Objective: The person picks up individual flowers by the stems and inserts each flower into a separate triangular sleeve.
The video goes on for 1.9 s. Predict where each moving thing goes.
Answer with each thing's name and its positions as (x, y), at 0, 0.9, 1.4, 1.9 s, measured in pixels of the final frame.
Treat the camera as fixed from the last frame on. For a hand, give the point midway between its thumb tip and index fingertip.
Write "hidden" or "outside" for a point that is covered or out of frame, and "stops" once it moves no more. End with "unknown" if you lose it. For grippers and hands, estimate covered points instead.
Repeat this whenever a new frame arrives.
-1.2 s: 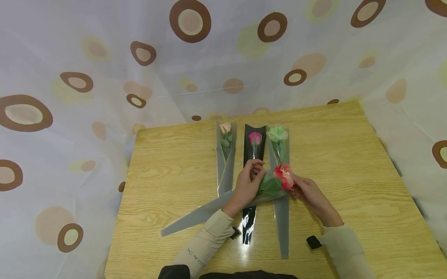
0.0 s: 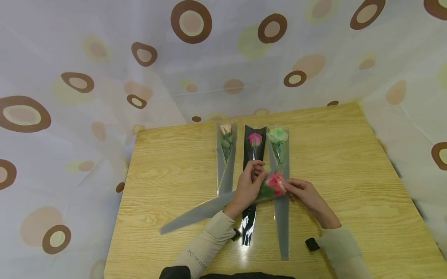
red-pink rose with green leaves: (275, 184) (272, 186) (269, 182) (268, 171)
left hand: (269, 167) (271, 166) (268, 160) (265, 151)
right hand: (284, 182) (279, 185) (285, 175) (268, 174)

